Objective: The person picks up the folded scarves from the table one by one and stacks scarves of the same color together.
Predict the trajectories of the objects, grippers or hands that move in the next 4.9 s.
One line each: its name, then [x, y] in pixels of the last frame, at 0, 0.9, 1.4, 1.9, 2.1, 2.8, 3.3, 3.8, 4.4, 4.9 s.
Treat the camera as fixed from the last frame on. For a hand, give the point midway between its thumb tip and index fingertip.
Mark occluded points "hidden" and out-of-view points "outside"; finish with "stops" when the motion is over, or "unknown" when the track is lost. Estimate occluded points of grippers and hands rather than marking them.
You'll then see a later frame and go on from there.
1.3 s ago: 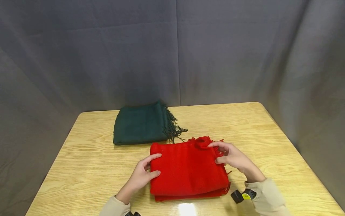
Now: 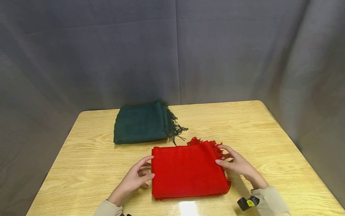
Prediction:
folded red fringed scarf: [189, 170] [189, 170] [189, 171] [189, 171] [189, 171] [190, 170] [191, 169] [194, 165] [200, 160] [205, 155]
folded red fringed scarf: [190, 197] [190, 197] [190, 197] [190, 196] [191, 196] [191, 196] [192, 195] [195, 191] [201, 186] [206, 181]
left hand: [157, 162] [160, 162] [161, 162] [164, 162] [165, 162] [168, 162] [169, 160] [172, 157] [177, 152] [181, 147]
right hand: [215, 152] [215, 153] [212, 156] [210, 156] [209, 156] [208, 157] [210, 156] [214, 153] [219, 148] [223, 143]

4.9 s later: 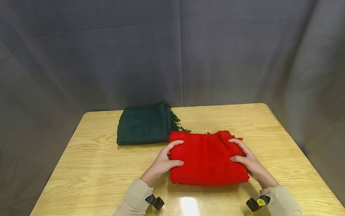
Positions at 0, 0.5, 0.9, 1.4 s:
folded red fringed scarf: [208, 158] [212, 152] [213, 146] hidden
folded red fringed scarf: [209, 184] [213, 177] [214, 170] hidden
left hand: [184, 149] [188, 143] [189, 137] unknown
right hand: [226, 146] [230, 141] [231, 135] unknown

